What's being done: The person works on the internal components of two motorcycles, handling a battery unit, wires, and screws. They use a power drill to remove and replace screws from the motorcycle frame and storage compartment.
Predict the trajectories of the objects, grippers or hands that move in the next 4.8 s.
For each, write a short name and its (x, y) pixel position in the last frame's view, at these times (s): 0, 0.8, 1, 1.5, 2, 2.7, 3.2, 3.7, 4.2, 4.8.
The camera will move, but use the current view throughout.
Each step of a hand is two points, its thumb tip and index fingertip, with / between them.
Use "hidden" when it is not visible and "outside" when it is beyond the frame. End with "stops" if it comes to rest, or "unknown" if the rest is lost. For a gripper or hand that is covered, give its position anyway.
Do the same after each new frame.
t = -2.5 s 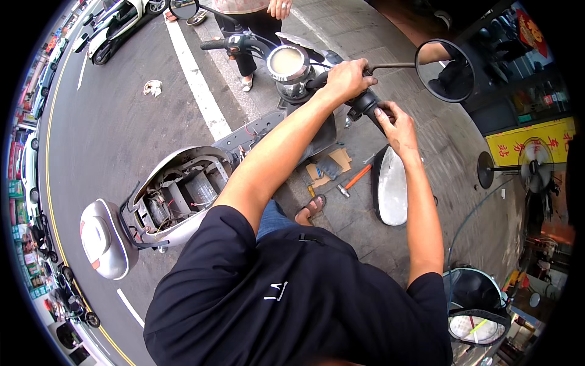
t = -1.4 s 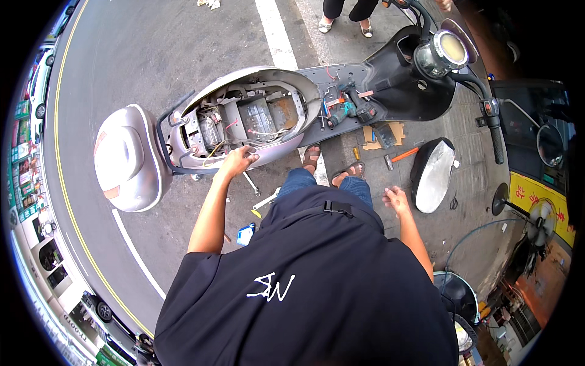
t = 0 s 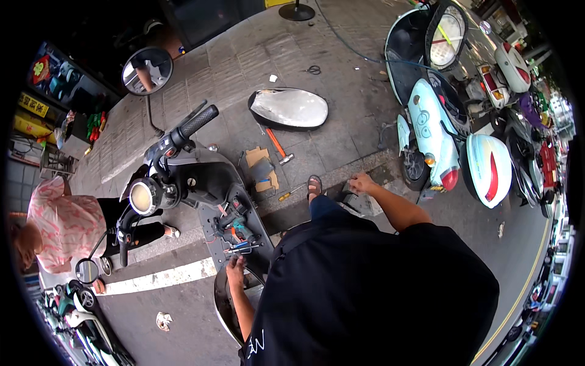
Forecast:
black battery charger with blue label and cables: hidden (351, 79) (351, 79) (351, 79) (369, 89) (455, 145) (416, 182) (323, 165) (272, 166) (218, 172)
left hand: (240, 257)/(242, 256) (231, 288)/(231, 284) (232, 297)/(234, 295) (215, 216)/(217, 212) (244, 257)/(246, 256) (318, 186)/(321, 181) (416, 170)/(400, 148) (307, 148)/(314, 145) (246, 141)/(267, 135) (196, 145)/(215, 126)
right hand: (346, 188)/(348, 189) (329, 194)/(333, 197) (342, 209)/(344, 211) (346, 142)/(348, 136) (381, 116)/(388, 85) (460, 170)/(450, 164) (413, 205)/(420, 188) (343, 181)/(348, 160) (409, 147)/(408, 145) (378, 91)/(378, 87)

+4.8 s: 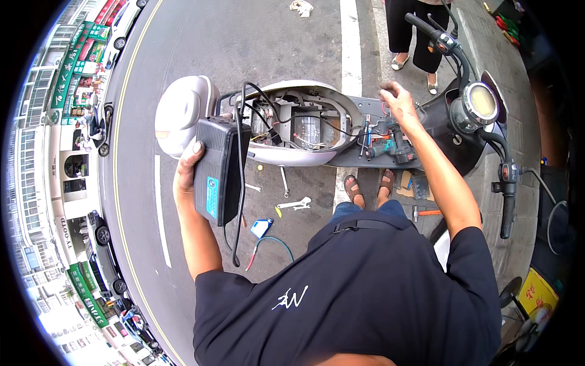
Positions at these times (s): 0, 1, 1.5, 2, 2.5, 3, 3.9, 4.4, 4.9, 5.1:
black battery charger with blue label and cables: (220, 170) (270, 156) (345, 135) (346, 92) (347, 62) stops
left hand: (199, 143)/(219, 124) (273, 131)/(278, 125) (343, 116)/(345, 118) (352, 75)/(338, 71) (340, 106)/(346, 102) (369, 119)/(378, 116) (311, 106)/(279, 80) (303, 128)/(296, 116) (306, 92)/(317, 86) (304, 114)/(312, 105)
right hand: (382, 91)/(381, 88) (351, 82)/(346, 72) (423, 113)/(417, 113) (417, 147)/(405, 155) (378, 176)/(376, 173) (384, 183)/(384, 172) (341, 71)/(338, 68) (291, 60)/(291, 54) (339, 81)/(338, 76) (326, 98)/(324, 93)

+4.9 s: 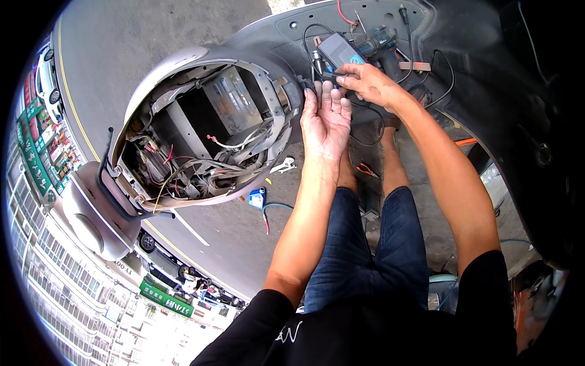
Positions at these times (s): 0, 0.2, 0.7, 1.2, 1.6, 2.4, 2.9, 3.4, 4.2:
left hand: (305, 92)/(316, 86) (304, 114)/(312, 105) (303, 142)/(317, 128) (325, 134)/(290, 109) (322, 116)/(303, 113) (336, 146)/(322, 135) (394, 131)/(380, 117) (406, 146)/(395, 123) (406, 154)/(407, 134)
right hand: (339, 81)/(338, 76) (326, 98)/(324, 94) (321, 118)/(316, 108) (329, 112)/(324, 105) (330, 106)/(329, 103) (345, 131)/(346, 123) (409, 124)/(413, 125) (418, 140)/(418, 142) (410, 159)/(406, 159)

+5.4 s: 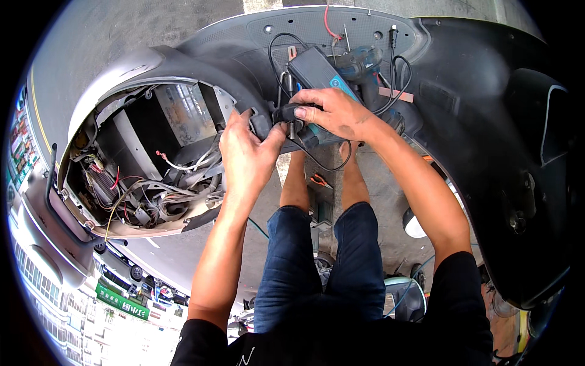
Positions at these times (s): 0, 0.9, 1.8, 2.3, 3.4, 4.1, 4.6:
left hand: (283, 126)/(254, 115) (278, 136)/(266, 129) (279, 143)/(258, 135) (280, 150)/(260, 136) (300, 163)/(260, 122) (276, 178)/(262, 150) (288, 148)/(261, 120)
right hand: (297, 113)/(294, 104) (297, 123)/(294, 115) (296, 123)/(293, 114) (293, 136)/(291, 126) (309, 123)/(294, 95) (311, 113)/(302, 95) (307, 116)/(299, 94)

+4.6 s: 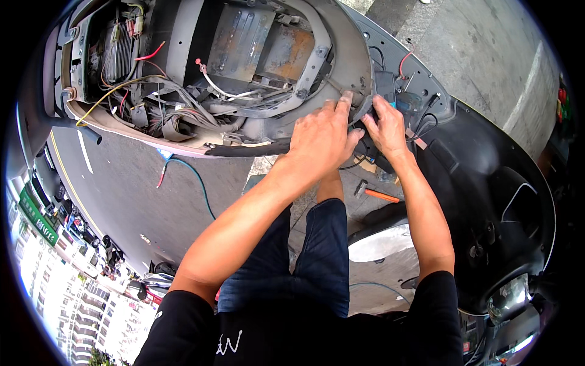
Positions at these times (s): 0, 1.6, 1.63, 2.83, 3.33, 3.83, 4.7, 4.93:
left hand: (354, 131)/(343, 97) (360, 118)/(347, 90) (360, 117)/(347, 90) (241, 173)/(242, 162) (183, 152)/(184, 156) (338, 97)/(334, 91) (405, 273)/(403, 265) (358, 303)/(358, 294)
right hand: (364, 115)/(369, 97) (360, 114)/(366, 98) (360, 113)/(367, 98) (398, 149)/(424, 132) (306, 253)/(320, 238) (339, 260)/(342, 255) (285, 293)/(283, 288) (319, 315)/(318, 311)

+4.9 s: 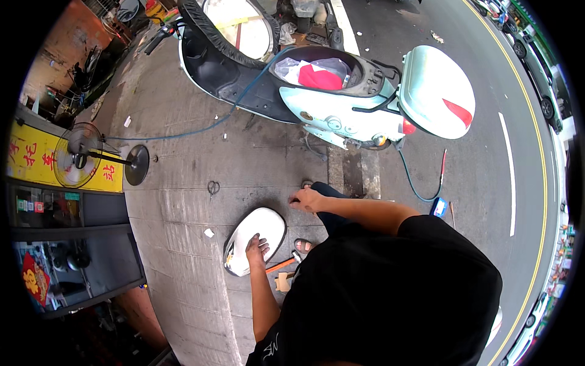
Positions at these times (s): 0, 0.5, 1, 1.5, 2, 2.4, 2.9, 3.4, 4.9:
left hand: (255, 235)/(259, 234) (243, 150)/(244, 155) (331, 101)/(329, 103) (267, 159)/(267, 160) (307, 170)/(303, 168) (384, 215)/(380, 212) (415, 257)/(411, 254) (357, 326)/(356, 319) (347, 339)/(344, 332)
right hand: (292, 206)/(291, 202) (349, 109)/(347, 112) (343, 245)/(340, 250) (317, 263)/(314, 265) (330, 285)/(326, 285) (326, 311)/(322, 310) (327, 312)/(321, 313) (328, 323)/(322, 322) (324, 321)/(324, 326)

